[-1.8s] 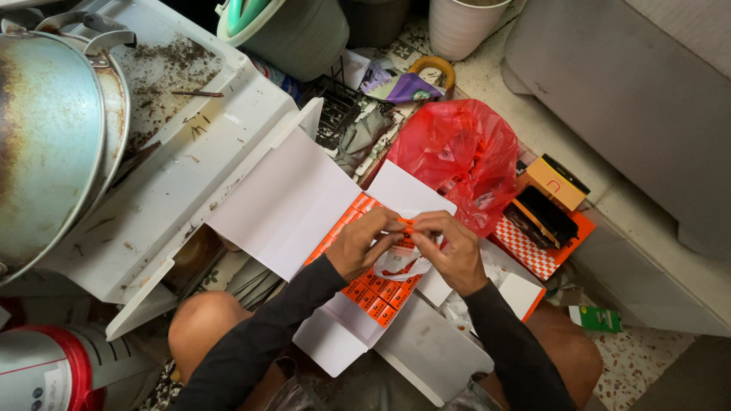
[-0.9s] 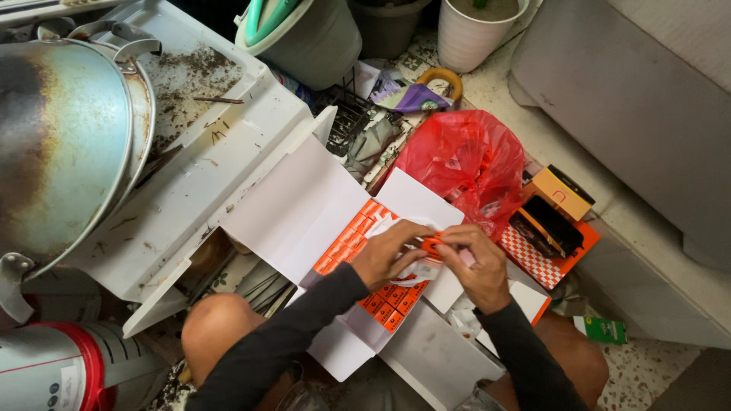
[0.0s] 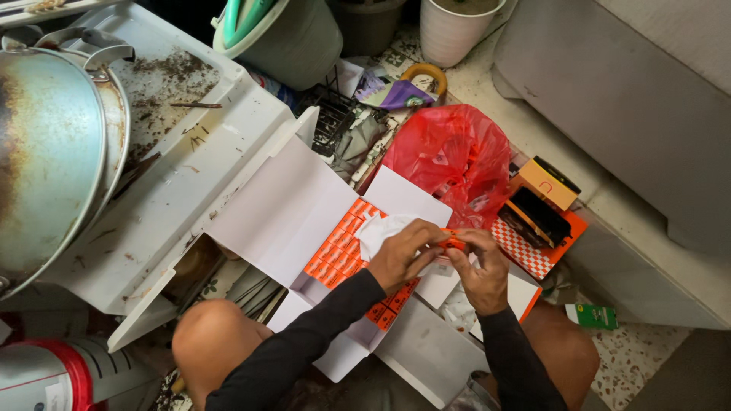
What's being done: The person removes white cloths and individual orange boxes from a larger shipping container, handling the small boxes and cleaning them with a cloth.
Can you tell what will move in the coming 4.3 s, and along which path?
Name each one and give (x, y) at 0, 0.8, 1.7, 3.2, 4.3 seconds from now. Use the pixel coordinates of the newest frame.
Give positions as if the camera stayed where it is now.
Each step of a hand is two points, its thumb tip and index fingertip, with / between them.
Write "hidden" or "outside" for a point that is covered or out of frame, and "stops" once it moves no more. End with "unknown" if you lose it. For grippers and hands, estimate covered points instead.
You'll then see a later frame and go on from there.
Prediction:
small orange and white box: (450, 245) (444, 247) (437, 242) (396, 226) (387, 221)
white cloth: (383, 233) (383, 233) (383, 233) (408, 247) (402, 247)
left hand: (443, 249)/(448, 238) (438, 249)/(439, 245) (432, 246)/(434, 240) (393, 234)/(390, 223) (383, 226)/(385, 198)
right hand: (449, 247)/(460, 234) (446, 245)/(453, 236) (442, 245)/(448, 235) (420, 236)/(417, 224) (408, 248)/(417, 230)

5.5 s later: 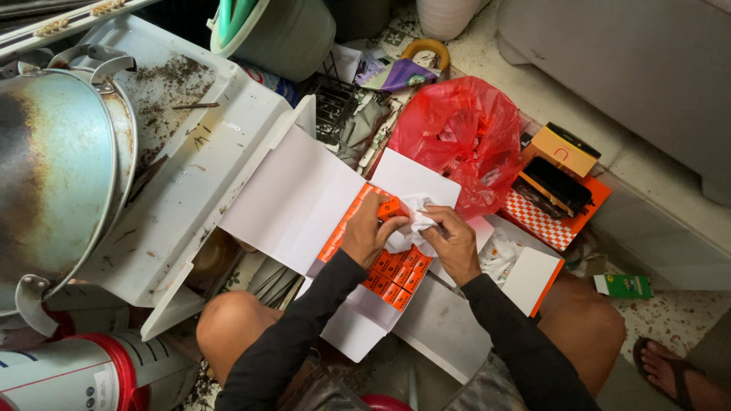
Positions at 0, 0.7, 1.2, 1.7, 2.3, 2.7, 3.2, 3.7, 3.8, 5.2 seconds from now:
small orange and white box: (392, 210) (373, 216) (415, 226) (409, 233) (405, 241) (400, 235) (396, 228) (405, 241) stops
left hand: (407, 217)/(389, 202) (368, 212)/(367, 188) (367, 225)/(364, 205) (373, 232)/(375, 211) (374, 242)/(376, 215) (369, 241)/(369, 213) (362, 241)/(359, 215) (362, 253)/(366, 225) (363, 255)/(366, 228) (372, 238)/(378, 219)
right hand: (419, 226)/(421, 215) (436, 229)/(425, 212) (431, 230)/(421, 215) (432, 234)/(421, 215) (436, 237)/(426, 215) (483, 206)/(480, 190) (493, 265)/(498, 252) (482, 291)/(484, 288) (481, 289)/(482, 287) (486, 279)/(481, 271)

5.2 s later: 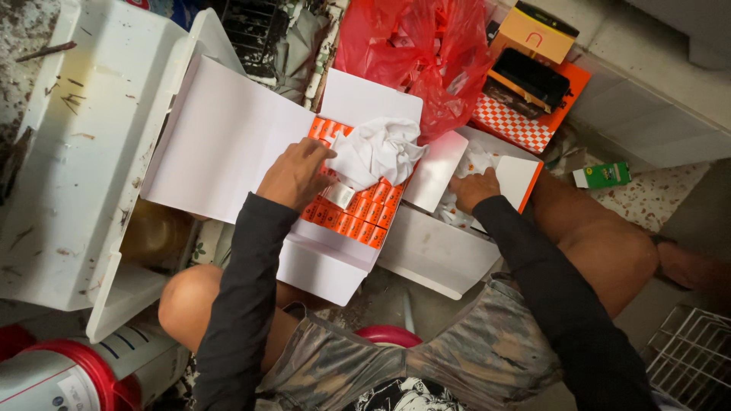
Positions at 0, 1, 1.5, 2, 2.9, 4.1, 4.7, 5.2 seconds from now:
small orange and white box: (333, 191) (310, 176) stops
white cloth: (377, 152) (377, 152) (384, 142) (371, 140) (382, 132) (384, 127) (377, 128) (382, 138)
small white nozzle bottle: hidden hidden (413, 143) (406, 146) (398, 134) (421, 132) (408, 139) (411, 134)
left hand: (330, 180)/(332, 157) (344, 168)/(352, 141) (385, 157)/(387, 149) (399, 167)/(390, 140) (393, 151)/(389, 136) (404, 173)/(397, 113) (400, 164)/(394, 129) (385, 143)/(376, 130)
right hand: (462, 198)/(457, 191) (464, 191)/(460, 178) (405, 156)/(411, 128) (404, 152)/(416, 130) (401, 142)/(403, 130) (414, 128)/(419, 129) (407, 137)/(414, 138) (415, 133)/(418, 128)

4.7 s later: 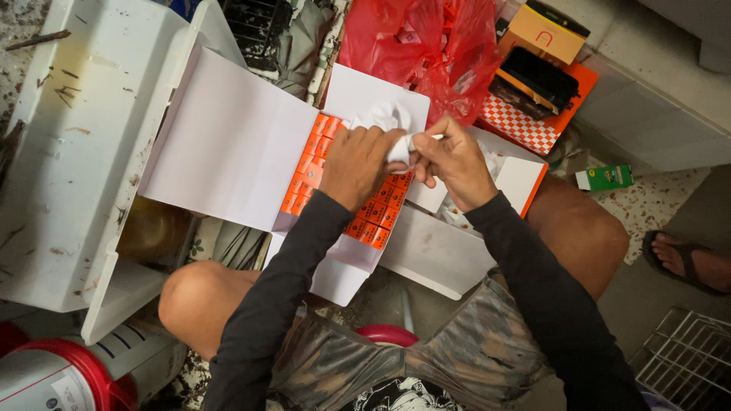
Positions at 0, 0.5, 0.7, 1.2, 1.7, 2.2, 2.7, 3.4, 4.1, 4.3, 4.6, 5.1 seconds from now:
white cloth: (386, 128) (391, 140) (388, 135) (386, 136) (392, 137) (392, 134) (391, 131) (369, 130) (383, 150) (370, 135) (394, 158) (372, 121)
small white nozzle bottle: (418, 140) (421, 135) (416, 124) (406, 136) (421, 144) (426, 133) (419, 131) (379, 179) (422, 139) (424, 132) (402, 137) (444, 113)
left hand: (408, 165)/(403, 129) (395, 145)/(385, 131) (386, 138)/(382, 109) (379, 142)/(371, 134) (402, 164)/(404, 135) (401, 155)/(405, 127) (385, 144)/(383, 119) (356, 127)/(355, 117) (388, 152)/(367, 147) (363, 134)/(351, 128) (406, 157)/(395, 132) (350, 124)/(353, 109)
right hand: (417, 138)/(423, 140) (426, 135)/(428, 130) (446, 122)/(447, 118) (423, 143)/(423, 129) (414, 153)/(417, 135) (433, 131)/(432, 113) (418, 143)/(435, 95) (387, 178)/(385, 176) (422, 141)/(428, 126) (441, 131)/(448, 119) (408, 150)/(420, 135) (446, 122)/(452, 103)

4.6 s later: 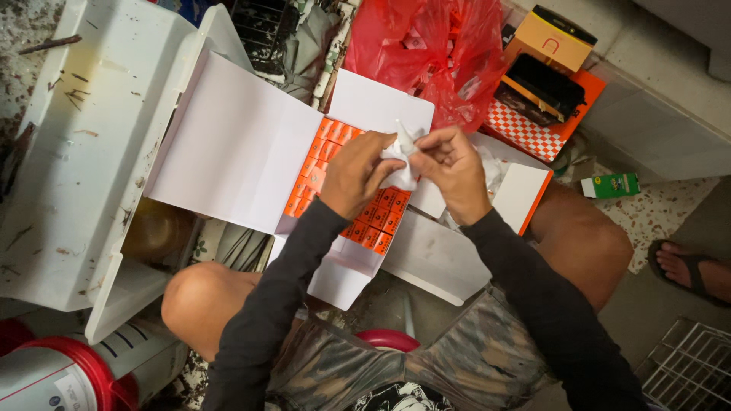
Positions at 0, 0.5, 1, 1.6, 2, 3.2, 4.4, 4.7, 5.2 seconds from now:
white cloth: (397, 163) (376, 126) (354, 117) (345, 121) stops
small white nozzle bottle: (407, 143) (449, 119) (437, 130) (386, 154) (377, 150) (373, 150) (374, 162) (371, 184) (380, 168)
small orange and white box: hidden hidden hidden hidden hidden hidden (457, 86) (418, 168) (396, 176)
left hand: (410, 163)/(399, 138) (355, 129)/(358, 115) (379, 153)/(371, 132) (374, 168)/(372, 161) (366, 165)/(362, 156) (364, 162)/(364, 153) (383, 170)/(375, 160) (389, 176)/(382, 166) (398, 185)/(388, 165)
right hand: (412, 156)/(425, 141) (450, 128)/(457, 110) (442, 135)/(458, 110) (475, 70)/(452, 57) (437, 152)/(438, 149) (450, 93)/(448, 90) (494, 68)/(493, 77) (439, 146)/(436, 151) (415, 166)/(406, 160)

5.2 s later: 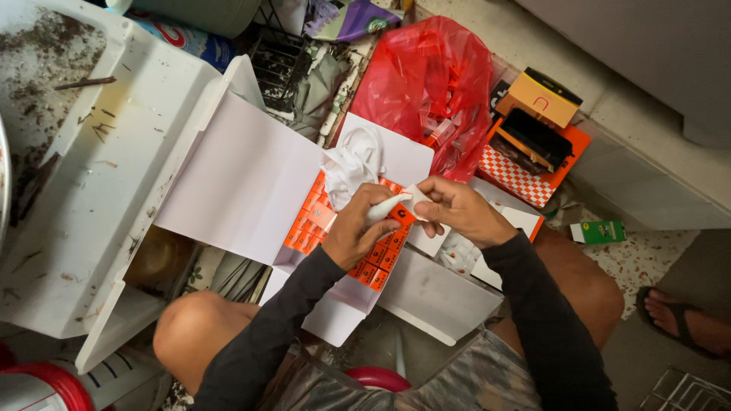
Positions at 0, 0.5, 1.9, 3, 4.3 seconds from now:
small white nozzle bottle: (385, 208) (395, 212) (420, 186) (394, 190) hidden
left hand: (401, 225)/(392, 205) (408, 230)/(408, 184) (395, 213)/(390, 183) (400, 213)/(373, 184) (401, 217)/(397, 185)
right hand: (418, 207)/(409, 201) (412, 200)/(415, 185) (448, 178)/(448, 168) (406, 200)/(402, 188) (407, 199)/(408, 194)

